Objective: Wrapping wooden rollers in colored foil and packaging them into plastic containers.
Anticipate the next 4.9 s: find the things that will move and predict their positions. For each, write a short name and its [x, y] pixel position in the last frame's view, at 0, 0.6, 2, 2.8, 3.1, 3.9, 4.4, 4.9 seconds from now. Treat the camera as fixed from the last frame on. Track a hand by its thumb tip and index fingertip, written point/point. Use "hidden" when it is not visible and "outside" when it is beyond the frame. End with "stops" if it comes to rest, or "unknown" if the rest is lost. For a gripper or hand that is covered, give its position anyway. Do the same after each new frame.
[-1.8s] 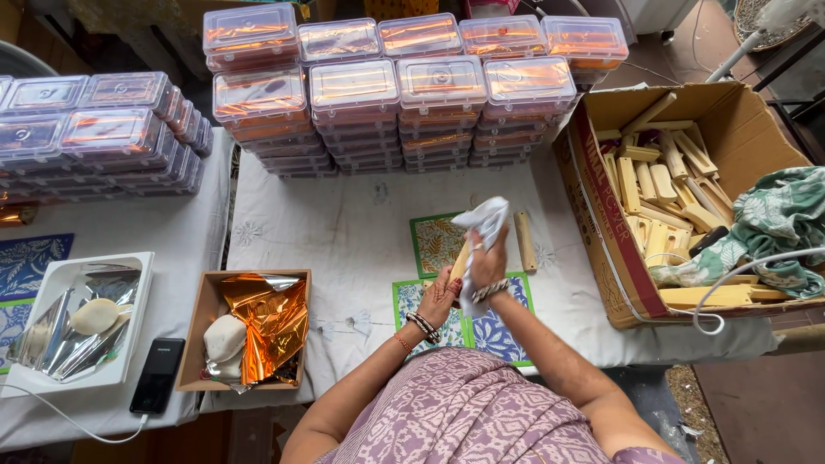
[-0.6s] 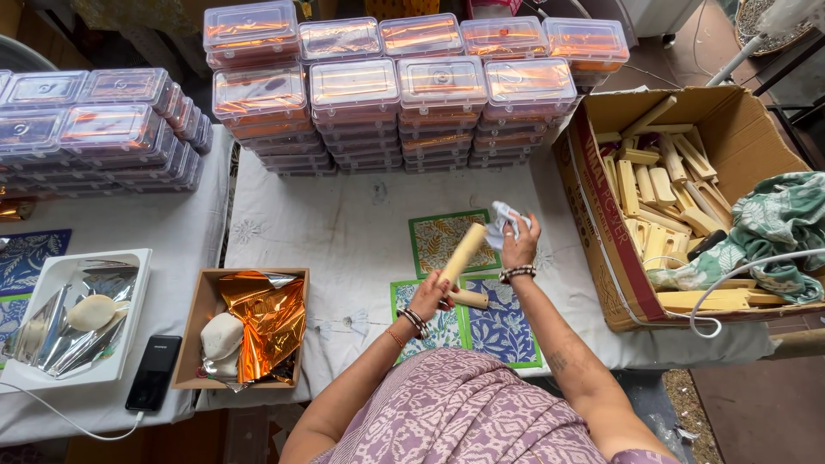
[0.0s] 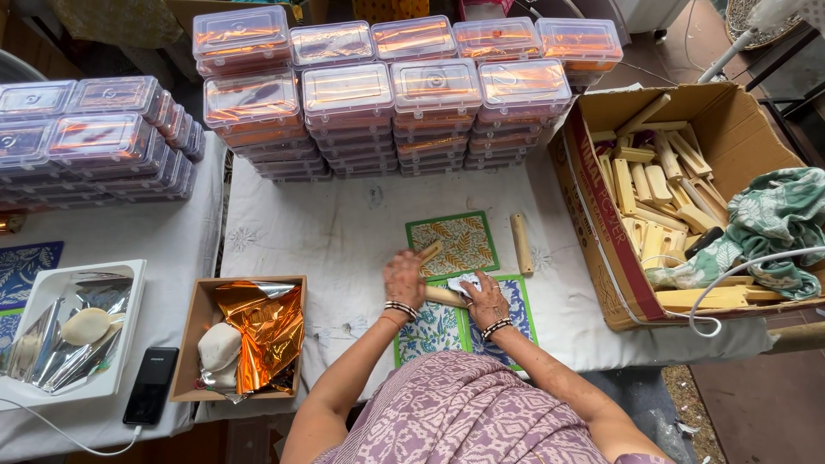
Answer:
white wiping cloth: [465, 282] [487, 266] [455, 258] [457, 253] [453, 255] [485, 272] [474, 255] [464, 257]
wooden roller half: [423, 256] [411, 261] [411, 261] [411, 261] [411, 261] [411, 250] [446, 280] [436, 272]
wooden roller half: [446, 296] [455, 292] [432, 248] [431, 274] [445, 288] [421, 253] [451, 283] [444, 276]
left hand: [419, 282]/[415, 256] [434, 308]/[430, 295] [441, 276]/[429, 244] [440, 302]/[431, 272] [456, 310]/[452, 276] [404, 277]/[398, 260] [452, 300]/[443, 276] [449, 300]/[441, 276]
right hand: [462, 297]/[460, 282] [485, 276]/[485, 261] [451, 276]/[450, 259] [448, 270]/[463, 244] [448, 267]/[453, 245] [489, 285]/[493, 268] [458, 252]/[451, 257] [452, 265]/[461, 253]

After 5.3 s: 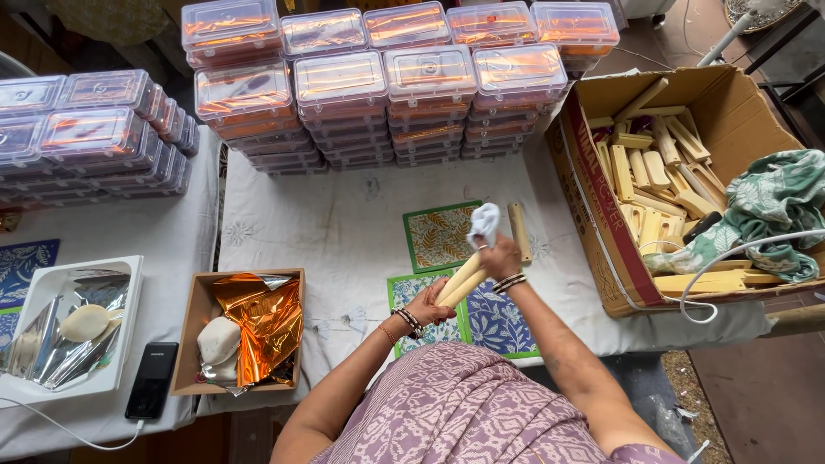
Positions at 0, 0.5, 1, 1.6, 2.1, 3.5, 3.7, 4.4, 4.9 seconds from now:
white wiping cloth: [485, 223] [545, 242] [543, 250] stops
wooden roller half: [456, 280] [430, 244] [443, 245] [428, 256] [423, 254] [440, 308] [443, 306] [461, 249] [455, 254]
wooden roller half: [465, 286] [444, 243] [460, 245] [439, 250] [431, 253] [441, 312] [443, 310] [456, 253] [451, 258]
left hand: [455, 313]/[456, 281] [440, 277]/[433, 253] [439, 257]/[440, 257] [421, 250]/[429, 245] [429, 258]/[433, 240] [423, 315]/[431, 296] [426, 318]/[431, 297] [420, 317]/[406, 289] [367, 301]/[363, 294]
right hand: [473, 237]/[483, 240] [509, 242]/[534, 225] [455, 251]/[448, 247] [436, 270]/[430, 251] [431, 276]/[432, 254] [457, 312]/[455, 290] [459, 311]/[456, 292] [479, 257]/[477, 243] [477, 263]/[470, 245]

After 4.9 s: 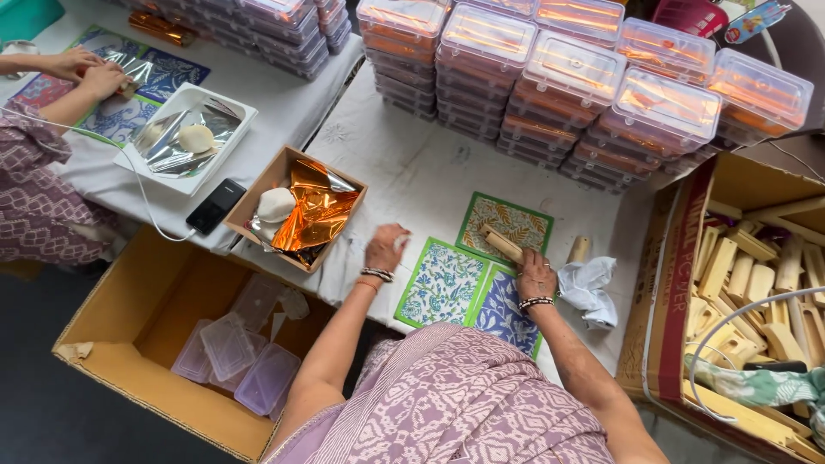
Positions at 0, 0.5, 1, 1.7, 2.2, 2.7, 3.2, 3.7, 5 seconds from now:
wooden roller half: [504, 244] [505, 246] [504, 245] [507, 246] [507, 245] [505, 245] [505, 243] [506, 245] [524, 245]
wooden roller half: [500, 249] [501, 251] [500, 249] [502, 251] [502, 251] [500, 251] [500, 250] [502, 256] [515, 262]
orange and silver foil sheet: [313, 210] [312, 203] [315, 201] [319, 200] [327, 192] [327, 187] [327, 183] [334, 158] [463, 203]
orange and silver foil sheet: hidden hidden hidden hidden hidden hidden hidden [348, 150] [619, 260]
left hand: [406, 239]/[406, 231] [334, 220]/[334, 224] [333, 225]/[326, 226] [336, 218]/[331, 221] [309, 186]/[303, 189] [352, 217]/[343, 210] [327, 202]/[320, 205] [350, 187]/[339, 190] [431, 189]/[425, 191]
right hand: [521, 267]/[524, 247] [523, 269]/[525, 248] [524, 272]/[525, 247] [525, 272]/[527, 249] [521, 271]/[525, 249] [520, 271]/[524, 249] [520, 270]/[525, 249] [514, 269]/[525, 248] [655, 261]/[650, 255]

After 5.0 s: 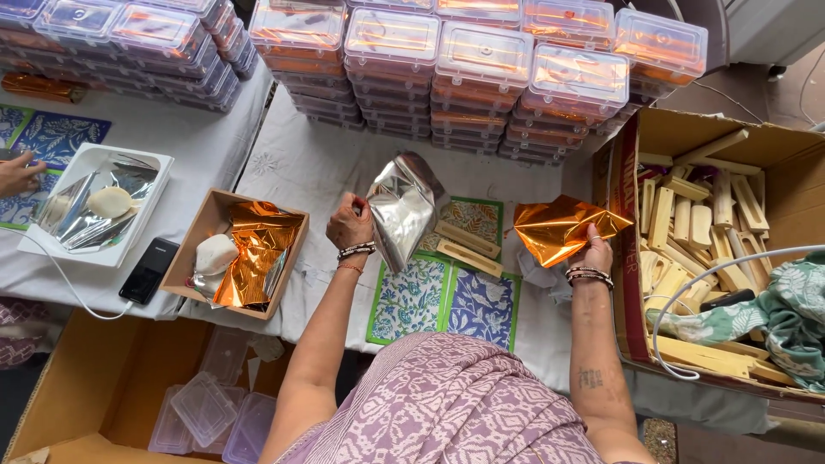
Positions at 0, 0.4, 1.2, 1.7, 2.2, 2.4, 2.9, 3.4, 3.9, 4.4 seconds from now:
wooden roller half: [467, 238] [467, 238] [467, 238] [467, 238] [468, 234] [468, 229] [493, 228] [502, 217] [455, 229] [495, 217]
wooden roller half: [469, 258] [469, 258] [469, 258] [469, 258] [462, 251] [465, 246] [489, 232] [498, 221] [452, 235] [491, 222]
orange and silver foil sheet: [402, 209] [421, 207] [420, 220] [420, 220] [420, 220] [423, 219] [432, 198] [443, 215] [445, 224] [449, 226]
orange and silver foil sheet: [563, 228] [529, 219] [327, 220] [253, 240] [262, 245] stops
left hand: [367, 203]/[361, 207] [429, 245]/[434, 244] [319, 228]/[321, 213] [255, 239]/[233, 220] [407, 259]/[403, 241] [423, 274]/[418, 251] [430, 221]/[428, 219] [397, 231]/[402, 237] [417, 256]/[398, 241] [440, 261]/[418, 252]
right hand: [595, 222]/[590, 217] [559, 215]/[549, 205] [467, 251]/[463, 245] [487, 251]/[485, 247] [467, 265]/[473, 231] [476, 262]/[482, 234] [495, 250]/[505, 237] [502, 243]/[509, 234] [465, 249]/[473, 239] [497, 237]/[506, 231]

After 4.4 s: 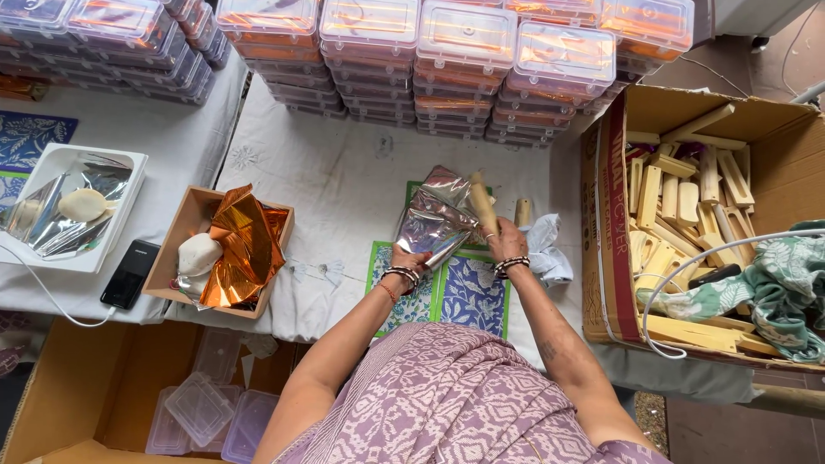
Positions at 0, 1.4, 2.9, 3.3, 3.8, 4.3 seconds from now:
wooden roller half: [483, 208] [441, 217] [479, 217] [412, 240] stops
wooden roller half: [480, 211] [421, 216] [468, 214] [412, 247] stops
orange and silver foil sheet: [437, 217] [453, 212] [419, 206] stops
left hand: [430, 253]/[407, 245] [433, 221]/[433, 214] [434, 269]/[434, 258] [397, 250]/[393, 226] [399, 255]/[399, 233] [403, 253]/[399, 232]
right hand: [486, 227]/[495, 220] [462, 226]/[454, 220] [481, 234]/[490, 221] [432, 247]/[429, 229] [437, 241]/[436, 221] [432, 247]/[427, 223]

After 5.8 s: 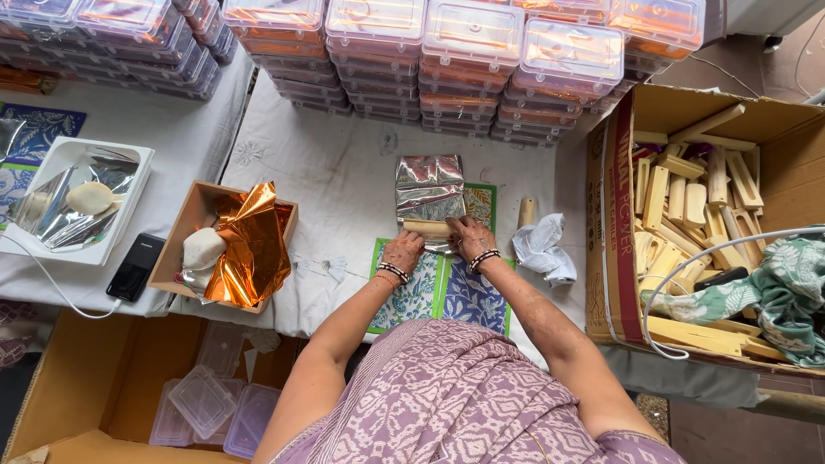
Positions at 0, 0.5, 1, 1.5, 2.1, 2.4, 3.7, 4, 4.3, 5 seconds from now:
left hand: [424, 247]/[421, 244] [422, 236]/[421, 233] [410, 225]/[415, 218] [406, 217]/[409, 213] [412, 242]/[416, 223] [416, 242]/[424, 229] [417, 232]/[427, 224] [413, 231]/[426, 218] [412, 235]/[426, 219] [408, 229]/[421, 219]
right hand: [453, 238]/[447, 219] [444, 242]/[446, 217] [456, 232]/[446, 215] [456, 218]/[455, 216] [452, 242]/[448, 226] [453, 242]/[446, 226] [452, 232]/[450, 222] [464, 223]/[464, 217] [469, 217]/[469, 202] [458, 233]/[444, 220]

